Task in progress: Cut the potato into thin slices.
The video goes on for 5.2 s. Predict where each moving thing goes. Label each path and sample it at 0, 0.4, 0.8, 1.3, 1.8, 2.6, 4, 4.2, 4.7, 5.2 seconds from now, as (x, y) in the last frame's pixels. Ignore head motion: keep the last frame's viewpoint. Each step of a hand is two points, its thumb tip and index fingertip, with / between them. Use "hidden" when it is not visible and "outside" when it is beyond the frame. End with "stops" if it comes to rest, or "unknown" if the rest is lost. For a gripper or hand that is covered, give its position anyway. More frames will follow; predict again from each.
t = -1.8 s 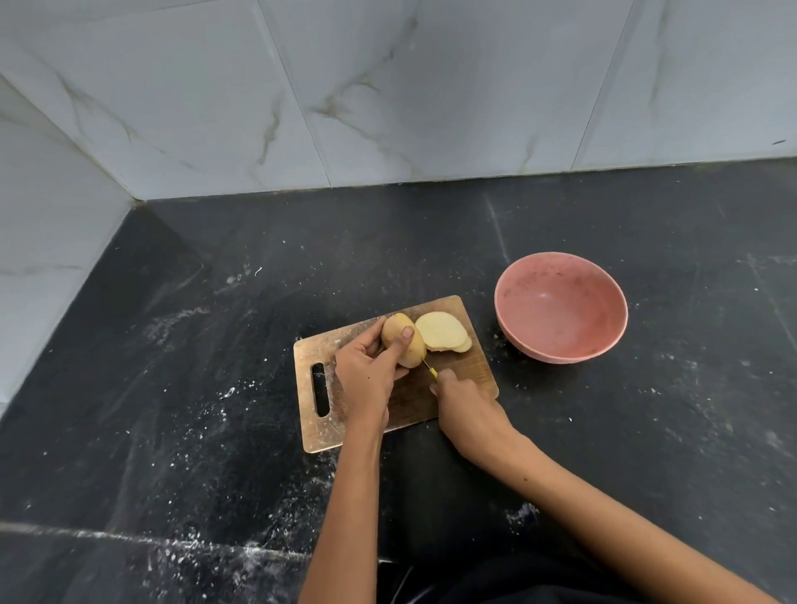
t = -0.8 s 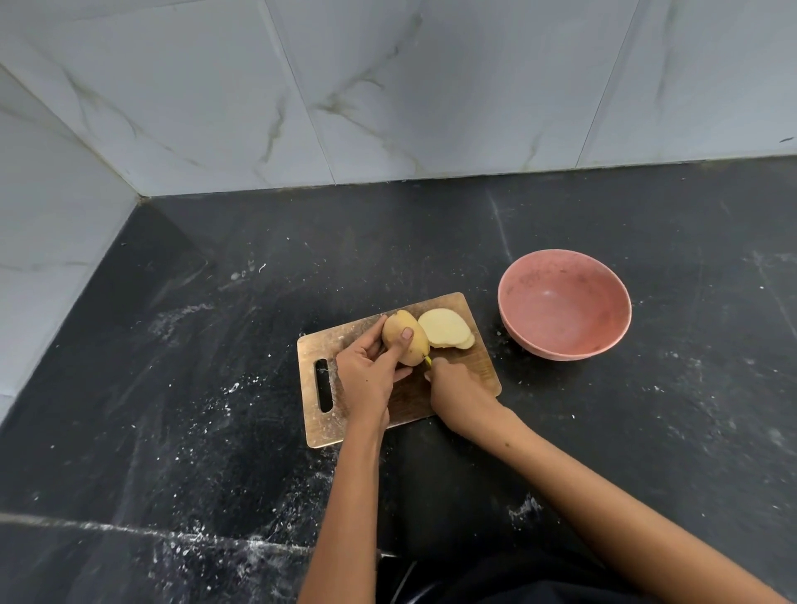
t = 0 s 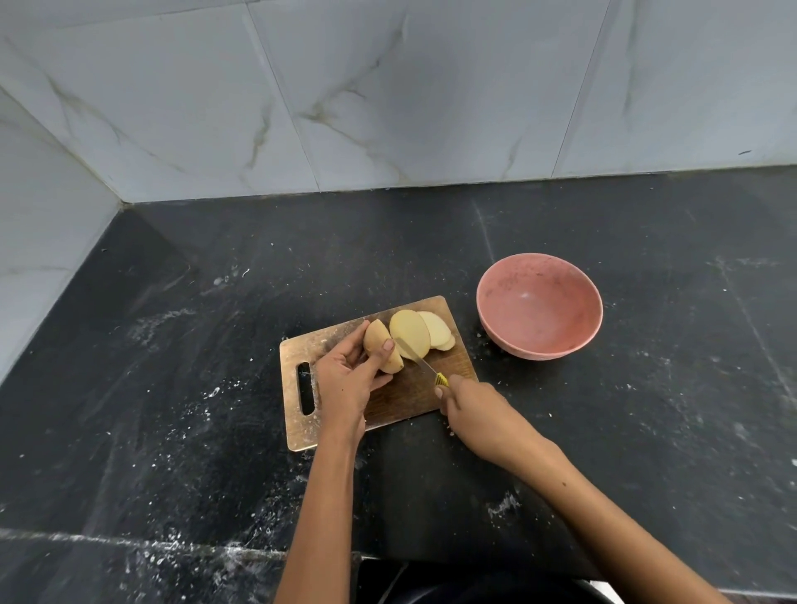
potato: (382, 346) (382, 352) (385, 353) (379, 358) (375, 363) (367, 360) (382, 365) stops
yellow-handled knife: (432, 370) (415, 361) (431, 385) (440, 371) (407, 363) (406, 339) (402, 335) (401, 337) (397, 358) (399, 359)
left hand: (391, 346)/(370, 323) (393, 360)/(367, 328) (404, 359)/(376, 329) (412, 375)/(374, 328) (405, 382)/(367, 332) (403, 377)/(361, 325) (387, 368)/(361, 340) (383, 363)/(360, 340) stops
right hand: (435, 385)/(442, 407) (415, 365)/(420, 376) (443, 411)/(443, 407) (447, 388)/(455, 403) (405, 357)/(413, 379) (392, 349)/(402, 362) (392, 354)/(387, 353) (395, 350)/(391, 354) (396, 365)/(406, 373) (398, 369)/(406, 378)

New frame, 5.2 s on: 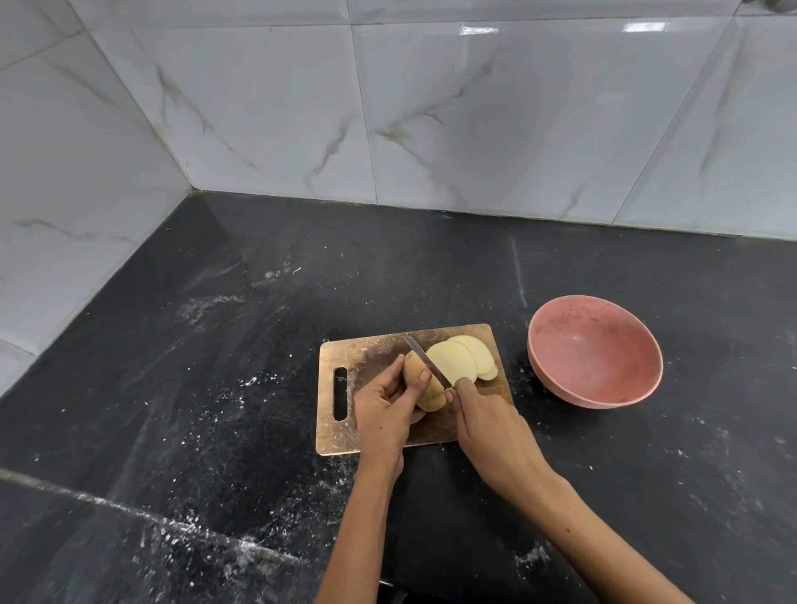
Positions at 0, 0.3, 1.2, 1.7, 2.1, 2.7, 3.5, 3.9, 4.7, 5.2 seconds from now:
yellow-handled knife: (445, 381) (444, 381) (450, 397) (439, 379) (437, 380) (445, 412) (451, 399) (453, 397) (454, 402) (444, 397)
left hand: (426, 376)/(407, 355) (429, 377)/(407, 354) (427, 378)/(411, 357) (430, 378)/(411, 357) (428, 375)/(411, 357) (423, 377)/(410, 361) (436, 362)/(411, 346) (434, 361)/(411, 348) (441, 366)/(415, 352) (434, 367)/(412, 352)
right hand: (443, 391)/(449, 401) (443, 395)/(447, 404) (447, 420)/(449, 423) (447, 408)/(441, 403) (444, 409)/(438, 403) (440, 440)/(440, 435) (443, 407)/(448, 421) (445, 408)/(450, 422) (442, 414)/(446, 423) (442, 413)/(440, 413)

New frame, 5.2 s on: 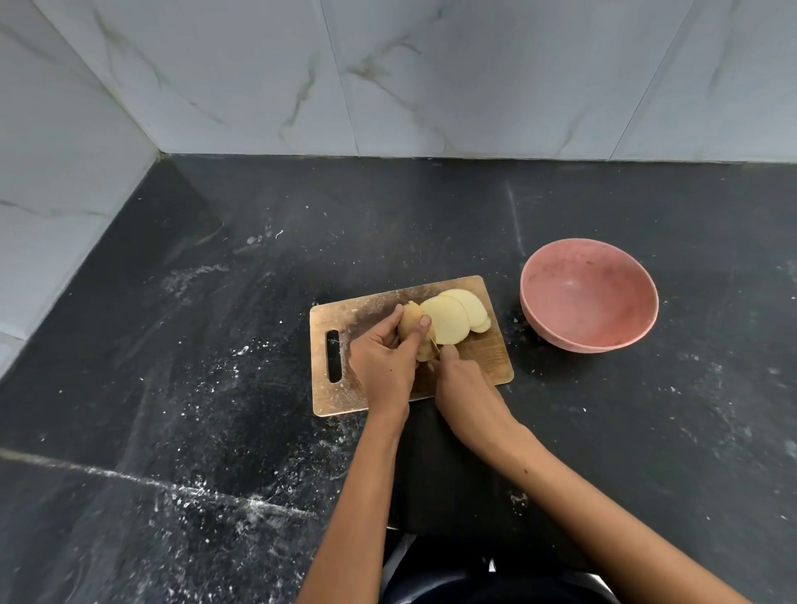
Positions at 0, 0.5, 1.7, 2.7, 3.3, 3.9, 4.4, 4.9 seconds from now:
left hand: (425, 323)/(402, 310) (422, 323)/(401, 311) (422, 323)/(400, 309) (427, 320)/(406, 307) (428, 306)/(404, 299) (423, 316)/(401, 304) stops
right hand: (436, 368)/(434, 369) (433, 377)/(437, 382) (433, 376)/(445, 392) (436, 350)/(436, 354) (438, 367)/(440, 375) (435, 376)/(439, 377) (431, 381)/(435, 384) (430, 371)/(429, 371)

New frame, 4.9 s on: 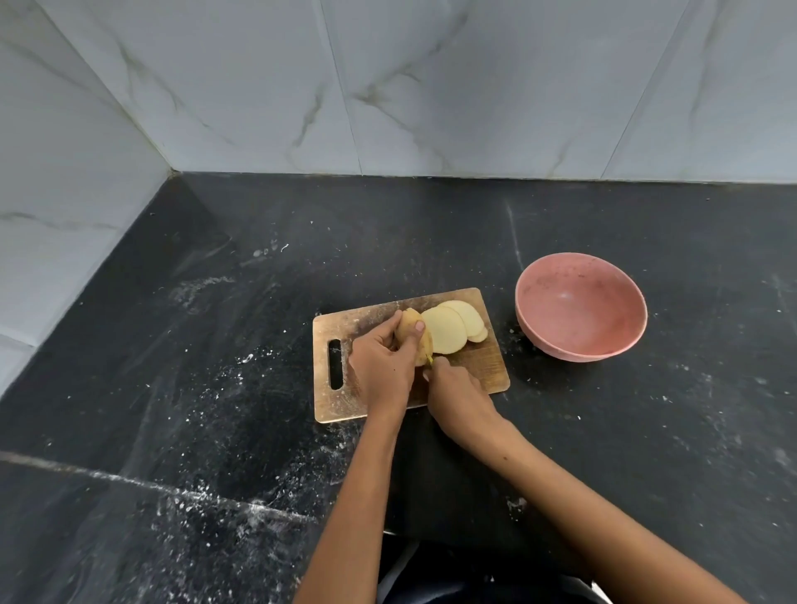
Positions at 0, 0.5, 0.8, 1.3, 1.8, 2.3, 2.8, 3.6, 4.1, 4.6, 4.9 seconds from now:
potato: (415, 336) (414, 341) (408, 347) (407, 351) (404, 348) (397, 348) (400, 342) (396, 338) stops
yellow-handled knife: (430, 361) (438, 380) (438, 369) (451, 361) (450, 378) (431, 317) (422, 287) (417, 332) stops
left hand: (420, 324)/(400, 313) (420, 332)/(399, 318) (416, 345)/(398, 325) (418, 355)/(394, 331) (412, 355)/(394, 338) (387, 343)/(381, 328) (408, 351)/(384, 318) (405, 342)/(380, 319) stops
right hand: (428, 379)/(428, 379) (438, 399)/(441, 402) (438, 383)/(441, 393) (453, 373)/(461, 394) (457, 396)/(460, 402) (414, 339)/(431, 351) (400, 331)/(419, 326) (419, 341)/(418, 346) stops

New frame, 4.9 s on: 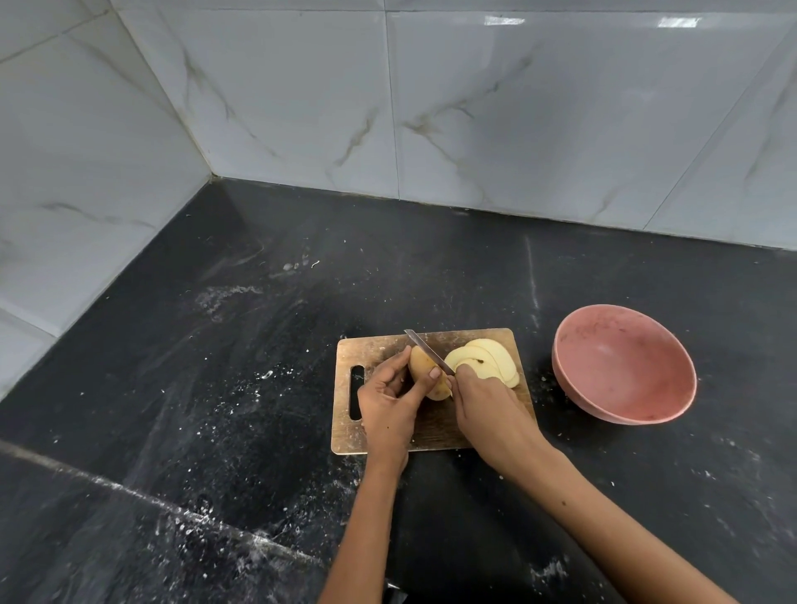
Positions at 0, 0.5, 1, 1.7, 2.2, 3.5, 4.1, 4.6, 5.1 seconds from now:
yellow-handled knife: (446, 369) (447, 371) (450, 379) (444, 375) (446, 381) (446, 390) (434, 376) (435, 380) (441, 393)
left hand: (438, 376)/(413, 346) (437, 376)/(414, 348) (439, 376)/(416, 349) (437, 373)/(414, 353) (432, 375)/(414, 355) (431, 361)/(416, 349) (424, 355)/(413, 349) stops
right hand: (449, 378)/(453, 390) (446, 387)/(450, 392) (451, 395)/(452, 397) (445, 395)/(444, 387) (446, 405)/(444, 399) (447, 407)/(444, 412) (431, 392)/(430, 394) (431, 396)/(433, 394) (441, 412)/(439, 408)

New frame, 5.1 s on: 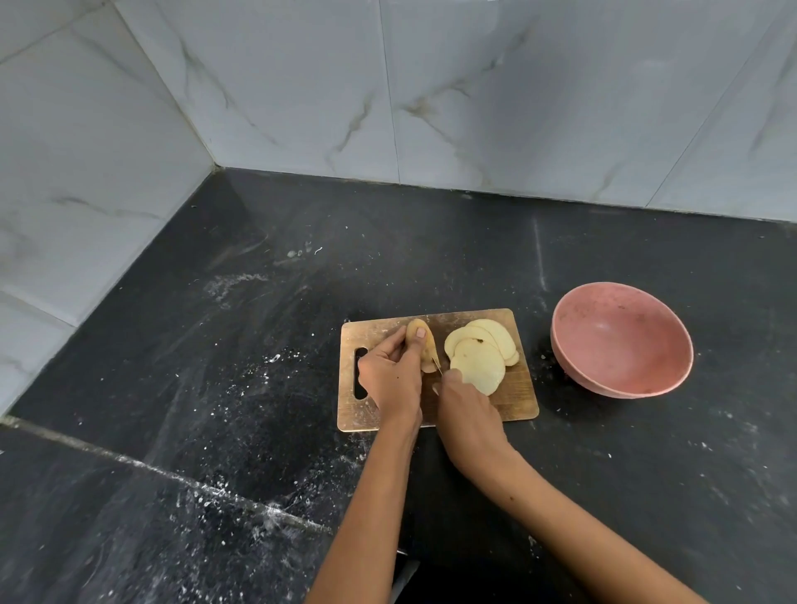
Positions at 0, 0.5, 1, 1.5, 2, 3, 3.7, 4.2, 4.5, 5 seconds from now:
yellow-handled knife: (441, 371) (445, 370) (440, 369) (432, 359) (433, 363) (446, 371) (439, 381) (437, 383) (432, 375) (444, 393)
left hand: (422, 336)/(410, 330) (428, 332)/(413, 326) (420, 330)/(410, 327) (414, 327)/(409, 324) (412, 328)/(407, 327) (428, 347)/(408, 328) (430, 350)/(409, 332) (422, 351)/(403, 332) stops
right hand: (441, 389)/(439, 386) (440, 390)/(441, 387) (440, 385)/(438, 383) (426, 376)/(426, 371) (433, 379)/(431, 378) (441, 376)/(447, 392) (438, 393)/(437, 390) (442, 401)/(441, 394) (432, 395)/(432, 391) (440, 409)/(441, 416)

